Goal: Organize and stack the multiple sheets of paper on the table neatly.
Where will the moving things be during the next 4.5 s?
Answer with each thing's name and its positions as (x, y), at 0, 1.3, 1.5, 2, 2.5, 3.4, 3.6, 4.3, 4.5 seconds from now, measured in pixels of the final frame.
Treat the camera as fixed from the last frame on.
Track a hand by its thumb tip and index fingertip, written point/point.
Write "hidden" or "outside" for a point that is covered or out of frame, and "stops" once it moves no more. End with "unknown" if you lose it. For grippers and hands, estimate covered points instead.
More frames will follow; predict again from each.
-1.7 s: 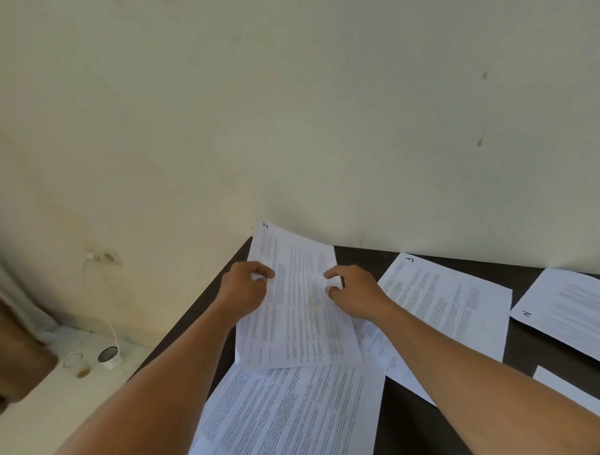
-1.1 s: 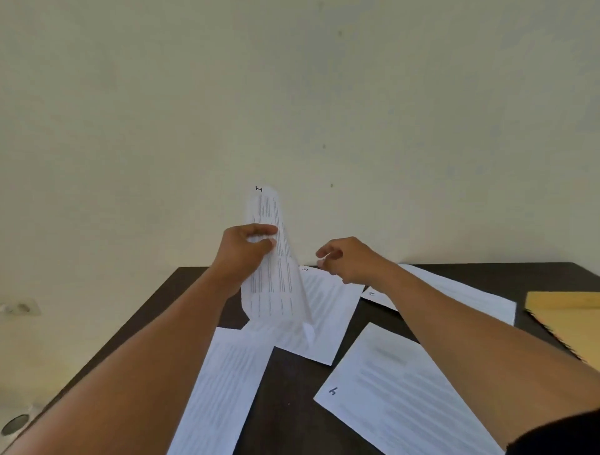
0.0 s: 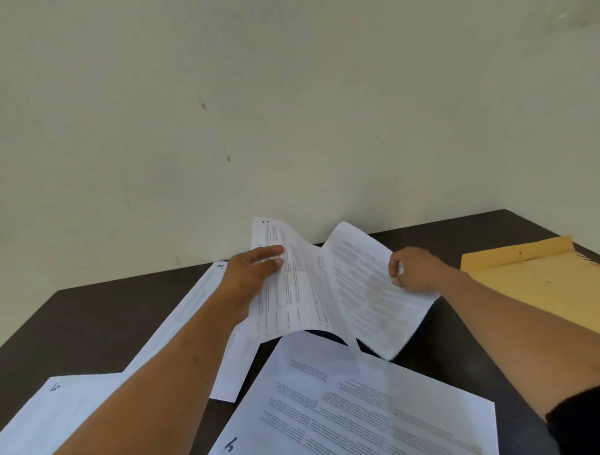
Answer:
printed sheet marked 1: (292, 286) (257, 296) (243, 301) (172, 320) (94, 331) (146, 338) (157, 330) (190, 350) (187, 351)
printed sheet marked 2: (375, 286) (239, 187) (270, 203) hidden hidden hidden hidden hidden hidden
printed sheet marked 3: (192, 314) (192, 314) (192, 314) (192, 314) (222, 318) (212, 287) (210, 291) (258, 324) (256, 320)
left hand: (282, 260)/(285, 250) (223, 294)/(205, 264) (205, 292)/(180, 259) (101, 301)/(116, 288) (20, 334)/(37, 317) (81, 329)/(97, 316) (105, 326)/(120, 310) (169, 351)/(179, 330) (179, 354)/(189, 332)
right hand: (395, 282)/(391, 278) (320, 237)/(316, 246) (299, 257)/(298, 239) (215, 299)/(243, 262) (218, 335)/(237, 318) (204, 303)/(204, 275) (199, 299)/(198, 260) (232, 306)/(225, 258) (260, 298)/(250, 262)

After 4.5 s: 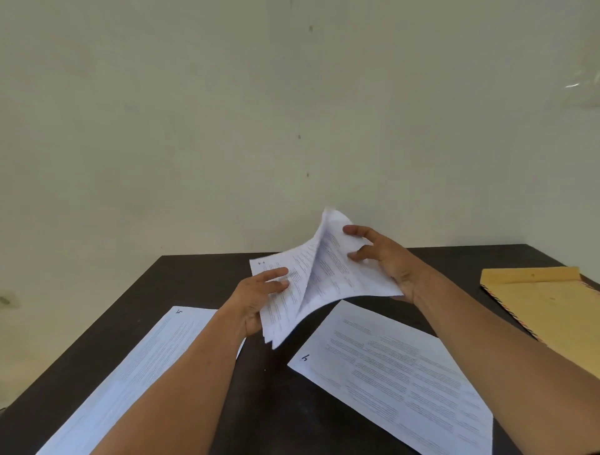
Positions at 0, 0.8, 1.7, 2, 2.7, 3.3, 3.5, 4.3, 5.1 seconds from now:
printed sheet marked 1: (291, 286) (318, 320) (323, 270) (328, 272) (341, 281) (283, 307) (215, 323) (137, 349) (218, 320)
printed sheet marked 4: (394, 375) (404, 378) (376, 276) (388, 298) hidden hidden hidden hidden hidden
printed sheet marked 5: (136, 375) (136, 375) (136, 375) (136, 375) (136, 375) (136, 375) (136, 375) (212, 384) (262, 308)
left hand: (288, 286)/(291, 276) (298, 296)/(309, 282) (300, 247)/(305, 234) (301, 248)/(309, 234) (307, 280)/(312, 267) (240, 295)/(248, 286) (168, 314)/(180, 299) (85, 355)/(99, 335) (185, 312)/(184, 295)
right hand: (348, 254)/(342, 234) (401, 361)/(398, 343) (388, 269)/(391, 253) (378, 263)/(382, 249) (387, 254)/(379, 257) (320, 275)/(314, 267) (261, 285)/(255, 282) (220, 363)/(224, 342) (264, 303)/(259, 277)

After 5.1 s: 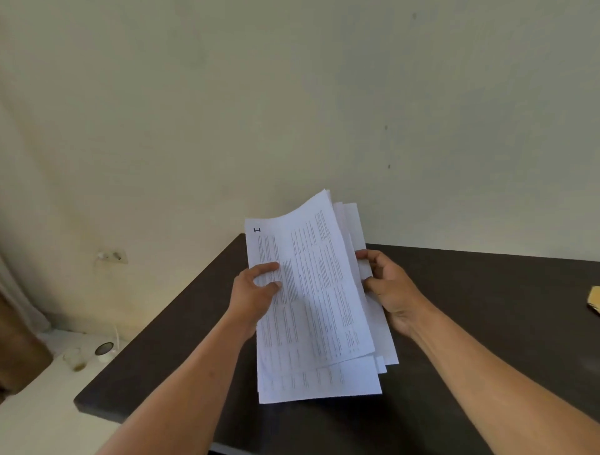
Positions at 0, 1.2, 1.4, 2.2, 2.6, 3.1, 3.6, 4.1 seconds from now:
printed sheet marked 1: (309, 291) (414, 262) (406, 282) (428, 266) (441, 256) (441, 273) (436, 263) (416, 267)
left hand: (280, 280)/(279, 265) (363, 256)/(355, 231) (360, 253)/(340, 234) (378, 239)/(375, 238) (390, 237)/(385, 241) (392, 260)/(386, 263) (380, 264)/(377, 266) (364, 277)/(364, 281)
right hand: (353, 282)/(350, 258) (463, 273)/(476, 255) (451, 278)/(456, 257) (474, 278)/(466, 268) (484, 277)/(483, 267) (488, 300)/(480, 286) (479, 298)/(473, 285) (459, 302)/(459, 291)

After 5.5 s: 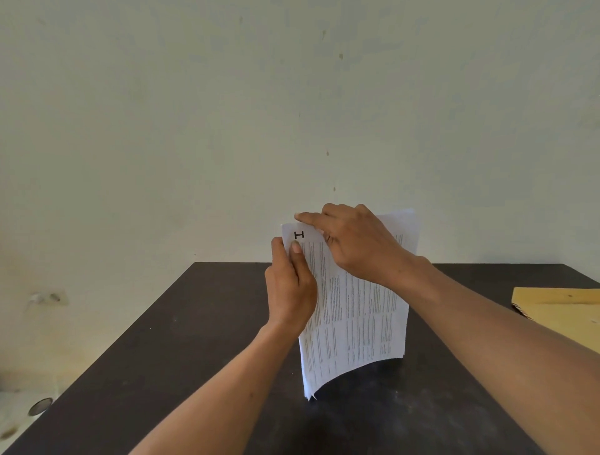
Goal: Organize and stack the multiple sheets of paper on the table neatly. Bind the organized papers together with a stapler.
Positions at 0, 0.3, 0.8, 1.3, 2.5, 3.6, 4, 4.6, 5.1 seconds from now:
printed sheet marked 1: (352, 300) (345, 309) (343, 391) (338, 403) (357, 388) (357, 388) (340, 402) (335, 371) (325, 273)
yellow envelope with striped edges: (564, 311) (564, 311) (564, 311) (564, 311) outside (560, 411) (500, 371) stops
silver and yellow stapler: hidden hidden hidden hidden outside (523, 412) (471, 390) stops
left hand: (295, 242)/(300, 256) (273, 233)/(281, 248) (280, 328)/(272, 310) (283, 350)/(288, 351) outside (441, 390)/(427, 374) (294, 340)/(277, 326) (293, 311)/(304, 314) (278, 236)/(276, 235)
right hand: (326, 226)/(300, 210) (354, 211)/(351, 187) (381, 327)/(369, 326) (388, 366)/(375, 356) outside (449, 377)/(461, 351) (371, 347)/(379, 338) (355, 333)/(372, 317) (372, 247)/(374, 234)

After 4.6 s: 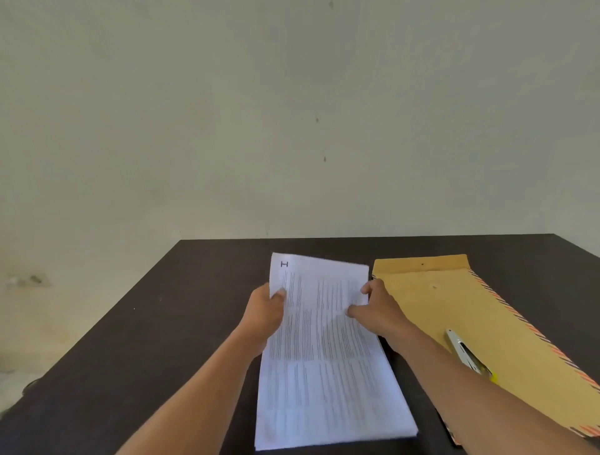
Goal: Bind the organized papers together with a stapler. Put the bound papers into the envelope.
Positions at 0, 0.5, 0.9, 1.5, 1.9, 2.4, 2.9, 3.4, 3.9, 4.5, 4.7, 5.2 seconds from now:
printed sheet marked 1: (325, 347) (313, 247) (313, 265) (294, 319) (320, 362) (357, 403) (356, 390) (356, 386) (355, 392) (273, 374) (269, 372) (288, 365)
yellow envelope with striped edges: (473, 333) (473, 333) (473, 333) (473, 333) (473, 333) (473, 333) (473, 333) (473, 333) (473, 333) (473, 333) (473, 333) (492, 341)
silver and yellow stapler: (469, 356) (469, 356) (469, 356) (469, 356) (469, 356) (471, 355) (403, 278) (390, 283) (378, 282) (359, 330) (347, 332) (352, 329)
left hand: (281, 288)/(294, 290) (262, 209)/(260, 209) (263, 226)/(261, 232) (275, 216)/(281, 226) (307, 251)/(310, 257) (360, 303)/(361, 306) (354, 291)/(354, 295) (347, 287)/(348, 291) (345, 293)/(345, 297) (240, 311)/(221, 287) (249, 312)/(246, 296) (309, 299)/(305, 280)
right hand: (346, 309)/(363, 292) (365, 219)/(367, 206) (360, 237)/(367, 219) (306, 203)/(291, 204) (355, 238)/(354, 250) (446, 347)/(467, 342) (388, 271)/(389, 269) (379, 276)/(379, 276) (364, 272)/(369, 277) (346, 318)/(358, 301) (336, 324)/(346, 308) (409, 334)/(419, 323)

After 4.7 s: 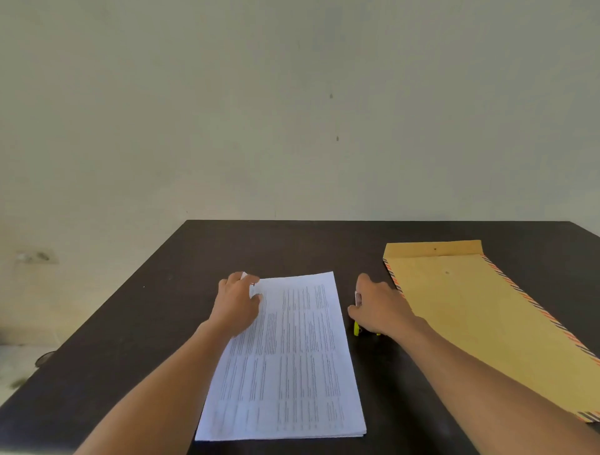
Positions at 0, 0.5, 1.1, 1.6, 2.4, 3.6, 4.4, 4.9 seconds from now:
printed sheet marked 1: (284, 352) (307, 346) (307, 346) (307, 346) (276, 364) (443, 254) outside outside
yellow envelope with striped edges: (478, 319) (516, 326) (503, 317) (479, 319) (474, 344) (474, 344) (501, 340) (493, 318)
left hand: (260, 293)/(257, 277) (321, 281)/(316, 262) (436, 322)/(428, 307) (438, 346)/(424, 327) (246, 325)/(238, 327) (403, 231)/(411, 216) (487, 391)/(500, 393) (479, 356)/(479, 312)
right hand: (348, 306)/(358, 291) (422, 317)/(432, 307) (515, 331)/(491, 324) (504, 330)/(471, 317) (306, 344)/(312, 335) (476, 275)/(468, 272) outside outside

